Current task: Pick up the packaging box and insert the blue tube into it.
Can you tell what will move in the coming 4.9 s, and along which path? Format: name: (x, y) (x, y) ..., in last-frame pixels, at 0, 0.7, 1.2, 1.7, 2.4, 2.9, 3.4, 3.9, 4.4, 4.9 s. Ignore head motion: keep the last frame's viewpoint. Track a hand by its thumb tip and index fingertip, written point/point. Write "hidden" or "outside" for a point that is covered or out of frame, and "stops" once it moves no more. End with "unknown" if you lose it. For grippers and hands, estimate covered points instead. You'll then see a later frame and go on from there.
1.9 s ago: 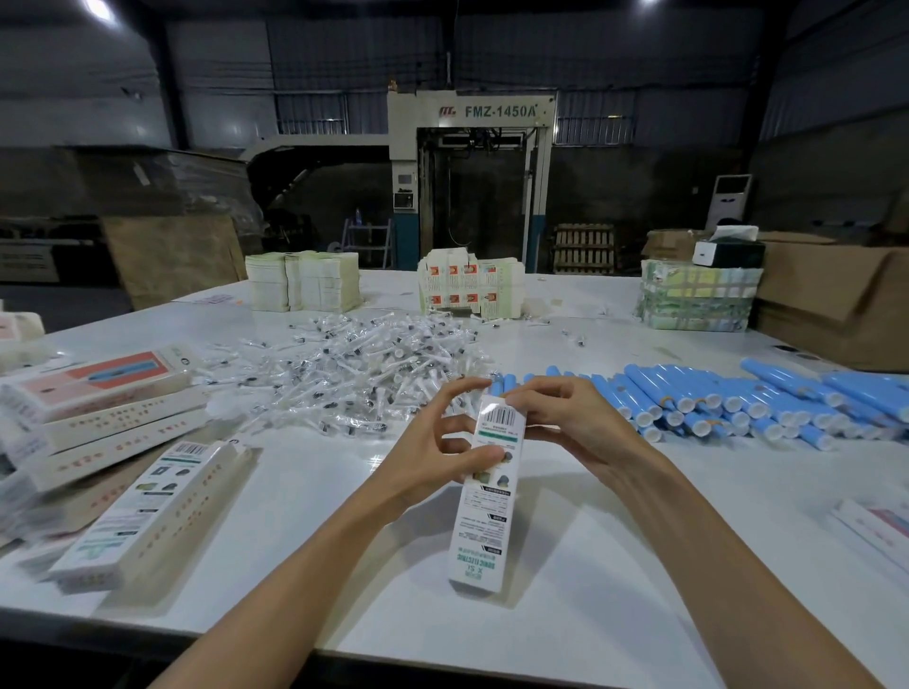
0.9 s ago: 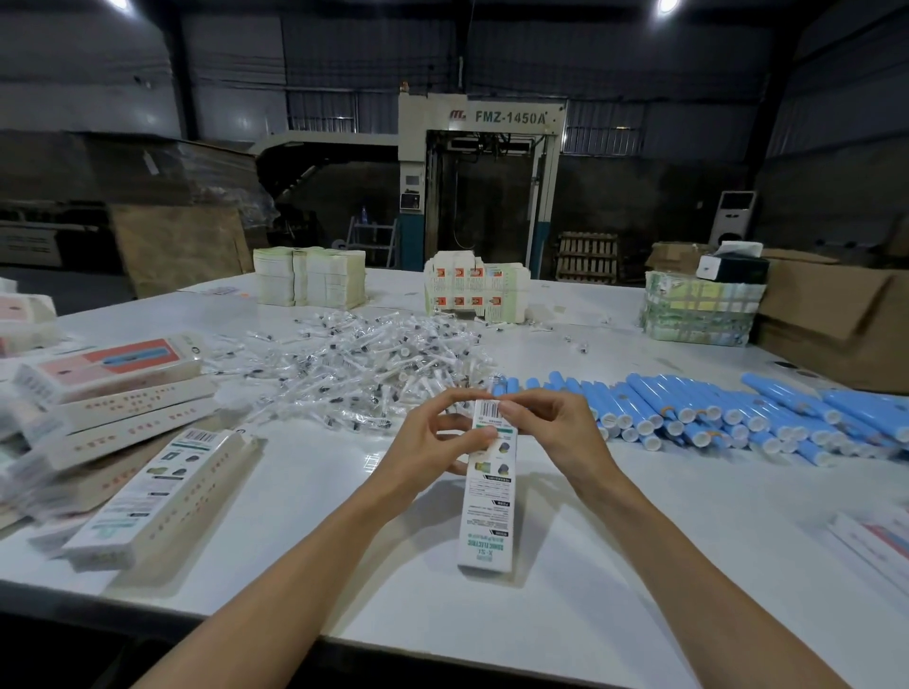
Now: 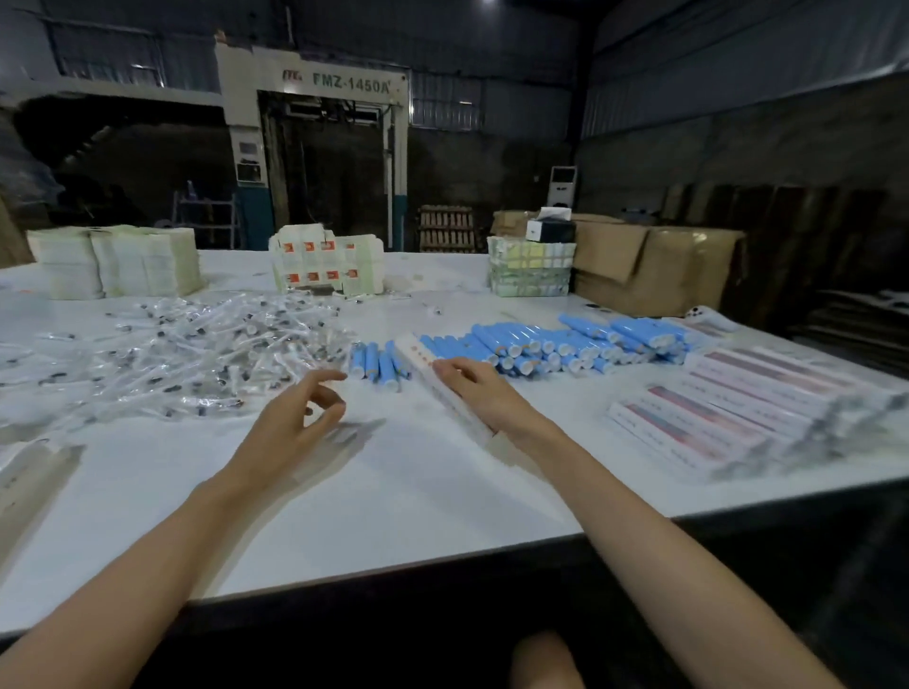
white printed packaging box: (447, 386) (706, 399) (711, 399) hidden hidden hidden hidden hidden hidden hidden
white printed packaging box: (26, 490) (26, 490) (26, 490) (26, 490) outside (295, 369) (338, 411) (316, 394) (312, 393) (331, 407)
left hand: (343, 407)/(347, 381) (313, 416)/(332, 412) (316, 419)/(329, 414) (259, 399)/(252, 384) (41, 458)/(3, 446) (279, 420)/(246, 350) (350, 380)/(354, 383) (337, 373)/(333, 369) (329, 368)/(337, 371) (348, 382)/(360, 380)
right hand: (435, 361)/(429, 370) (676, 398)/(686, 376) (449, 344)/(456, 363) (360, 383)/(369, 406) (358, 383)/(361, 402) (328, 352)/(316, 375) (360, 352)/(360, 355) (433, 350)/(434, 344) (434, 360)/(441, 328) (380, 285)/(369, 287)

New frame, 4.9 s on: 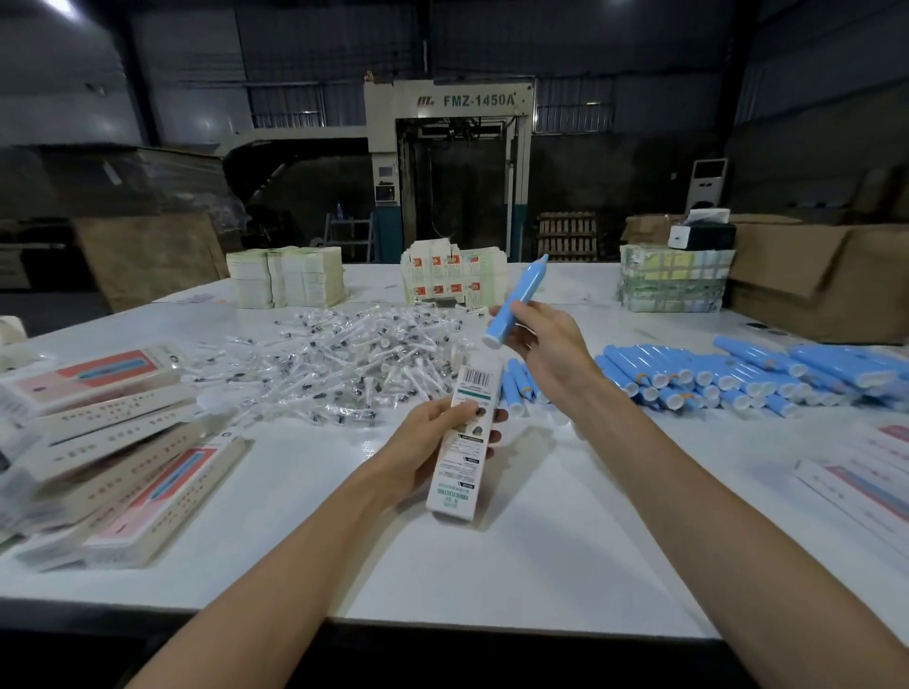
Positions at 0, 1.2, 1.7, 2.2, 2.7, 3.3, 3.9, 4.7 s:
white printed packaging box: (466, 442) (390, 396) (408, 404) (453, 419) (487, 431) (483, 421) (493, 422) (503, 451)
clear wrapped applicator: hidden hidden hidden (547, 360) (511, 306) hidden hidden hidden
left hand: (477, 408)/(488, 404) (406, 366)/(424, 367) (414, 377)/(441, 370) (463, 391)/(468, 389) (500, 399)/(502, 384) (492, 393)/(494, 378) (496, 389)/(474, 339) (508, 412)/(504, 370)
right hand: (514, 306)/(502, 307) (438, 392)/(431, 395) (412, 421)/(404, 415) (542, 379)/(565, 335) (509, 313)/(514, 275) (494, 354)/(490, 346) (501, 371)/(501, 346) (524, 368)/(519, 366)

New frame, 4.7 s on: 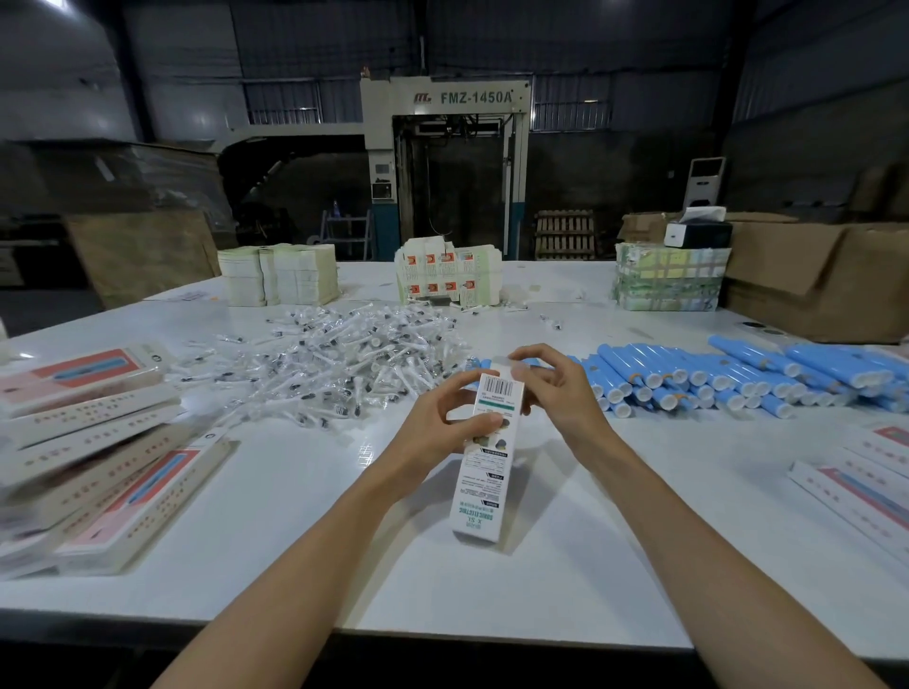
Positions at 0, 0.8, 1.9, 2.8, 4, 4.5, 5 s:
white printed packaging box: (489, 455) (486, 453) (480, 447) (485, 425) outside outside outside
left hand: (496, 413)/(493, 370) (497, 413)/(478, 366) (487, 405)/(469, 363) (476, 395)/(451, 364) (481, 435)/(496, 408) (477, 439)/(497, 430) (472, 430)/(483, 430)
right hand: (514, 368)/(509, 366) (511, 363)/(504, 375) (491, 376)/(485, 365) (496, 373)/(465, 397) (897, 421)/outside outside (543, 380)/(550, 400)

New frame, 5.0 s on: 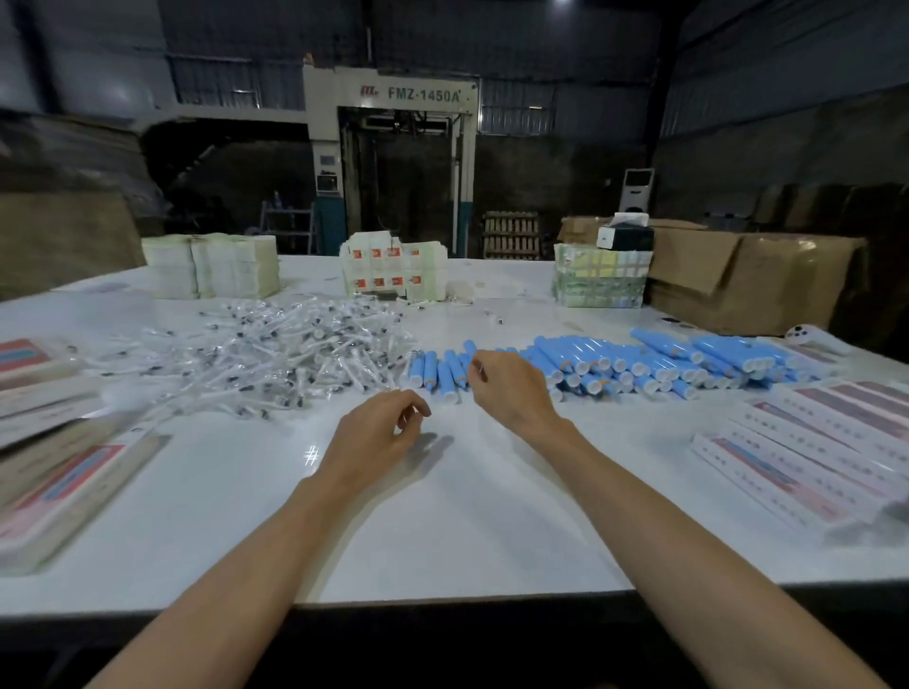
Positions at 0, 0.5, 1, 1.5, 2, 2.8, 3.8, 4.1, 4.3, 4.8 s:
white printed packaging box: (71, 494) (71, 494) (96, 500) (304, 399) (405, 356) (408, 379) (405, 390) (381, 392) (346, 381) (316, 359)
blue tube with white cap: hidden hidden hidden hidden hidden (487, 326) (458, 314) hidden hidden hidden
left hand: (414, 415)/(425, 415) (311, 401)/(308, 389) (156, 457)/(112, 448) (272, 349)/(272, 371) (389, 352)/(399, 351) (416, 368)/(422, 371) (438, 376)/(443, 363) (424, 377)/(431, 371) (381, 369)/(386, 370) (332, 358)/(341, 360)
right hand: (481, 367)/(488, 385) (405, 390)/(421, 415) (409, 389)/(424, 415) (445, 379)/(447, 383) (510, 374)/(513, 367) (499, 330)/(477, 335) (447, 305)/(460, 291) (442, 334)/(438, 339) (443, 342)/(437, 339) (353, 376)/(346, 390)

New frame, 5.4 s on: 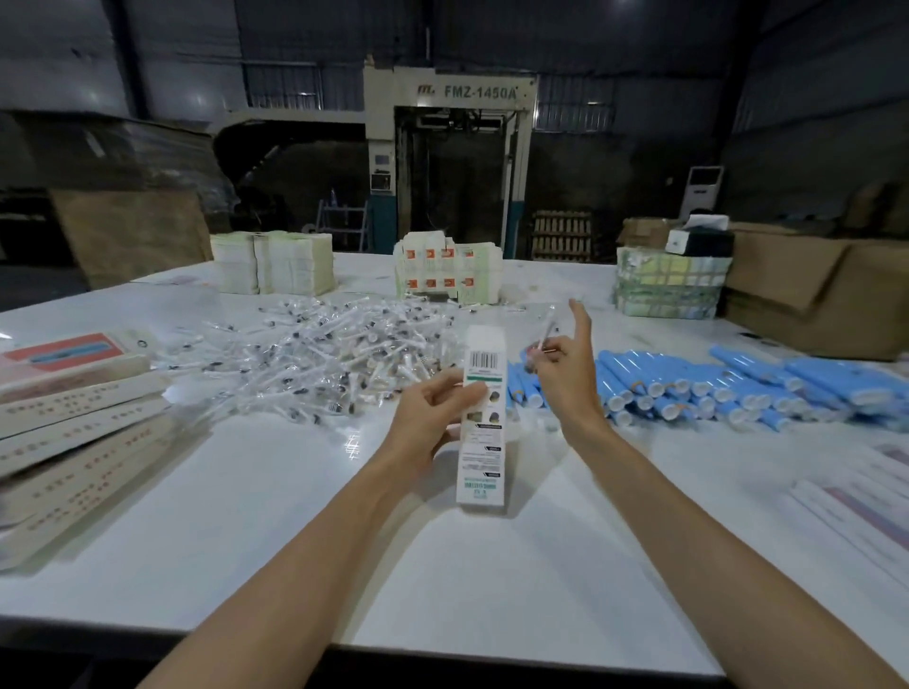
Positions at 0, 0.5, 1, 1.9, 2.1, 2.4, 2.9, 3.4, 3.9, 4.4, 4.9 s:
white printed packaging box: (483, 422) (500, 436) (500, 435) (497, 446) (502, 453) (501, 459) (503, 464) (504, 464) (499, 464) (500, 458) (551, 443)
clear wrapped applicator: (543, 338) (509, 306) hidden hidden hidden hidden hidden hidden hidden hidden hidden
left hand: (483, 389)/(484, 379) (500, 397)/(501, 382) (500, 396)/(503, 384) (494, 400)/(484, 366) (502, 407)/(499, 366) (504, 411)/(501, 372) (511, 410)/(508, 371) (512, 418)/(495, 369) (506, 415)/(500, 367) (496, 410)/(485, 379) (501, 405)/(491, 365)
right hand: (535, 353)/(568, 303) (508, 312)/(517, 270) (494, 347)/(494, 351) (504, 379)/(496, 379) (529, 359)/(524, 358) (524, 368)/(520, 368) (522, 358)/(519, 373) (517, 377)/(511, 376) (518, 379)/(502, 382) (502, 387)/(490, 378) (535, 385)/(507, 414)

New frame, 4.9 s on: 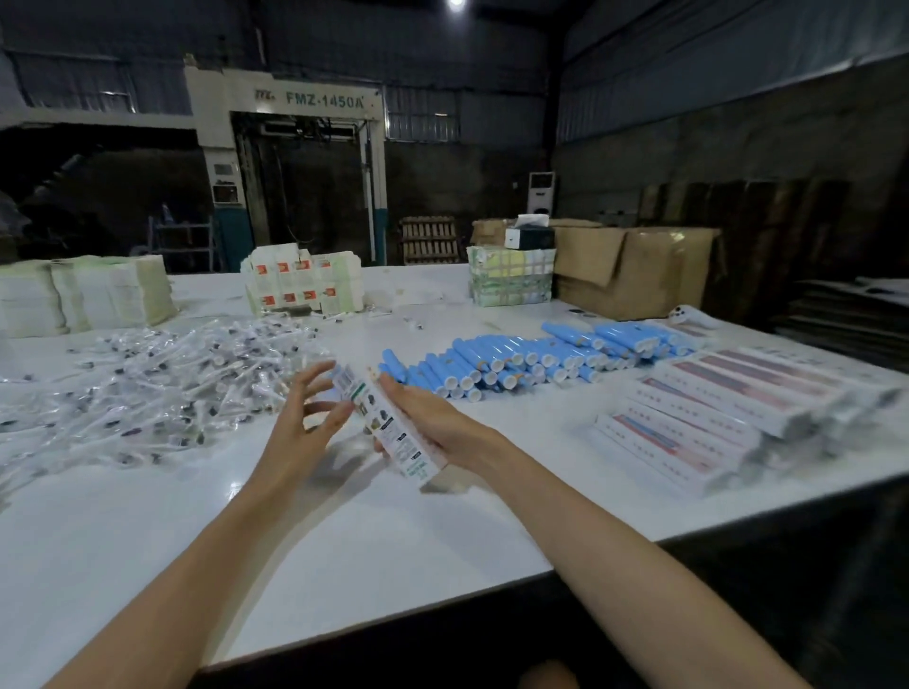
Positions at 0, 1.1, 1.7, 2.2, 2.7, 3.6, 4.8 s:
white printed packaging box: (389, 423) (798, 369) (780, 363) hidden hidden hidden hidden
white printed packaging box: outside outside outside outside outside (157, 344) (282, 406)
left hand: (351, 401)/(337, 366) (357, 447)/(381, 434) (353, 434)/(362, 430) (317, 436)/(326, 433) outside (177, 362)/(139, 355) (285, 391)/(301, 396)
right hand: (376, 377)/(361, 409) (727, 349)/(748, 343) (509, 318)/(519, 340) (321, 395)/(330, 423) (335, 401)/(339, 426) (337, 402)/(342, 425) (388, 425)/(397, 425)

